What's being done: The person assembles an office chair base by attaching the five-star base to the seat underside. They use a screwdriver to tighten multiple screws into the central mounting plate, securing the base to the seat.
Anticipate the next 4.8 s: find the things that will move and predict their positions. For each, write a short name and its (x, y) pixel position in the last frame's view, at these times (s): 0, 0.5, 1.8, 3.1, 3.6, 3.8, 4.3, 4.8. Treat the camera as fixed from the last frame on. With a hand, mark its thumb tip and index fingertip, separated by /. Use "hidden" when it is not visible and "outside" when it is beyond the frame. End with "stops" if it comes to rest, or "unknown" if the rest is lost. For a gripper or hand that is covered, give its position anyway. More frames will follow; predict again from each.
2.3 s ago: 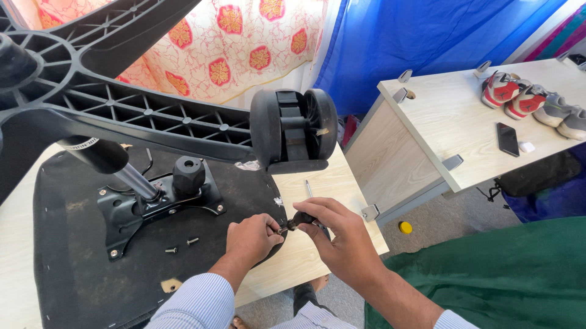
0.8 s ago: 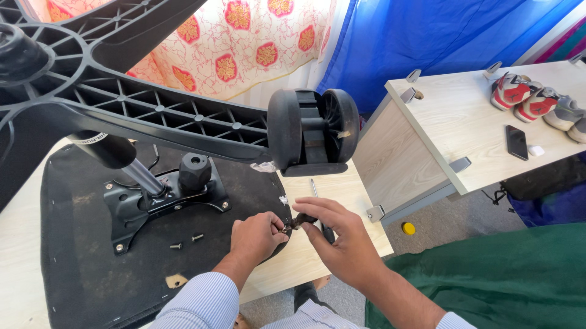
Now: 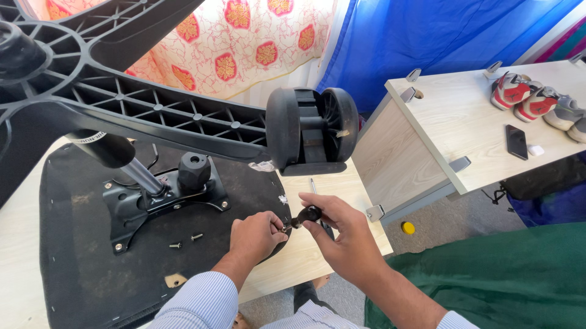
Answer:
black-handled screwdriver: (301, 218) (299, 220) (276, 221) (263, 220) (292, 210) (296, 206) (253, 234) (184, 251)
small metal screw: (285, 229) (285, 228) hidden (201, 252) (207, 256) stops
left hand: (285, 238)/(281, 234) (287, 237)/(279, 235) (213, 251)/(209, 252) (221, 267)/(213, 244) (224, 267)/(204, 246) (218, 260)/(196, 246) (249, 222)/(251, 222) (177, 220)/(187, 223)
right hand: (306, 226)/(302, 199) (303, 229)/(296, 203) (277, 226)/(268, 209) (260, 230)/(249, 209) (295, 205)/(296, 174) (316, 189)/(319, 181) (285, 213)/(280, 219) (287, 213)/(291, 210)

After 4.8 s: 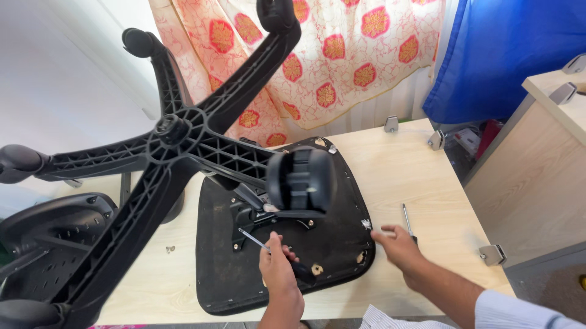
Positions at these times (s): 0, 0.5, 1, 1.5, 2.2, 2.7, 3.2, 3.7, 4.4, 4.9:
black-handled screwdriver: (277, 257) (249, 215) (245, 222) (258, 219) (276, 214) (269, 219) (271, 226) (268, 223) (249, 237) (317, 264)
black office chair seat with five-star wheeled base: (249, 196) (255, 195) (248, 202) (257, 202) (250, 198) (245, 194) (246, 190) (247, 194) (235, 198) (263, 223)
left hand: (272, 233)/(282, 235) (251, 196)/(244, 191) (244, 200)/(259, 205) (276, 211)/(262, 202) (297, 204)/(279, 194) (288, 218)/(270, 198) (296, 219)/(258, 211) (289, 223)/(265, 213) (268, 235)/(234, 218) (305, 243)/(324, 246)
right hand: (374, 233)/(383, 229) (372, 248)/(380, 243) (364, 263)/(377, 261) (348, 260)/(366, 262) (341, 217)/(358, 216) (336, 249)/(344, 252) (346, 232)/(364, 236) (359, 226)/(369, 209) (339, 268)/(366, 250) (357, 268)/(365, 250)

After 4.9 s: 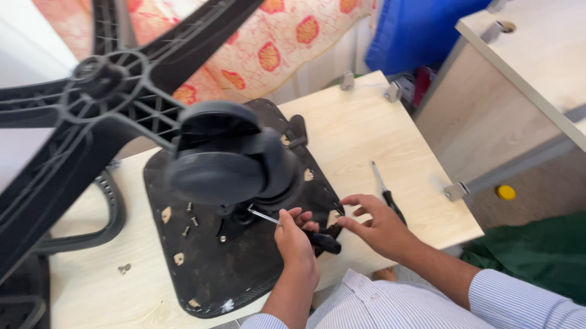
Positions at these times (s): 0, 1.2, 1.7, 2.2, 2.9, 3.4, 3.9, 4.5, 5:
black-handled screwdriver: (298, 229) (365, 209) (363, 210) (362, 207) (362, 209) (361, 210) (362, 207) (360, 211) (358, 224)
left hand: (281, 210)/(300, 209) (326, 212)/(323, 206) (328, 216)/(327, 209) (330, 217)/(329, 208) stops
right hand: (341, 222)/(343, 203) (369, 222)/(366, 205) (366, 222)/(364, 206) (364, 220)/(363, 205) (362, 222)/(361, 206) (360, 222)/(358, 208) (360, 219)/(358, 203) (358, 223)/(355, 206) (357, 243)/(347, 223)

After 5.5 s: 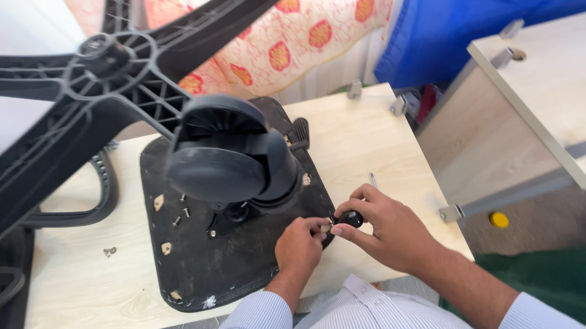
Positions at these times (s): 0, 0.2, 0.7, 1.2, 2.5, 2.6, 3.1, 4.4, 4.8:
black-handled screwdriver: (347, 219) (347, 212) (340, 218) (344, 222) (361, 222) (362, 222) (360, 228) (356, 225) (359, 221)
left hand: (322, 235)/(327, 225) (321, 238)/(329, 226) (320, 246)/(329, 233) (321, 250)/(332, 233) stops
right hand: (336, 230)/(339, 214) (335, 216)/(333, 205) (337, 207)/(328, 208) (343, 211)/(338, 215) (363, 224)/(362, 218) (364, 226)/(363, 221) (360, 231)/(352, 223) (355, 233)/(341, 217) (355, 230)/(338, 210)

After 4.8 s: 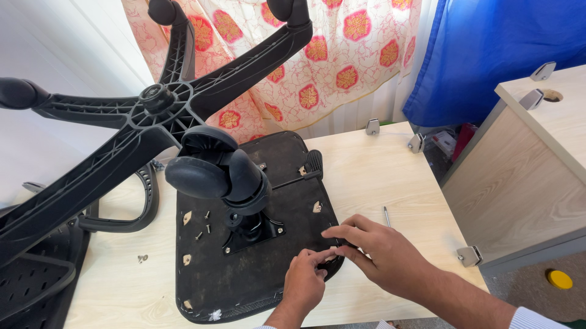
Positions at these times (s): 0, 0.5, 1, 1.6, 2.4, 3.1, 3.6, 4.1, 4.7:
right hand: (340, 251)/(327, 232) (335, 263)/(333, 250) (340, 249)/(324, 229) (338, 250)/(322, 231) (345, 249)/(331, 237) (335, 259)/(328, 242) (342, 249)/(328, 231) (339, 254)/(327, 234) (337, 256)/(327, 242)

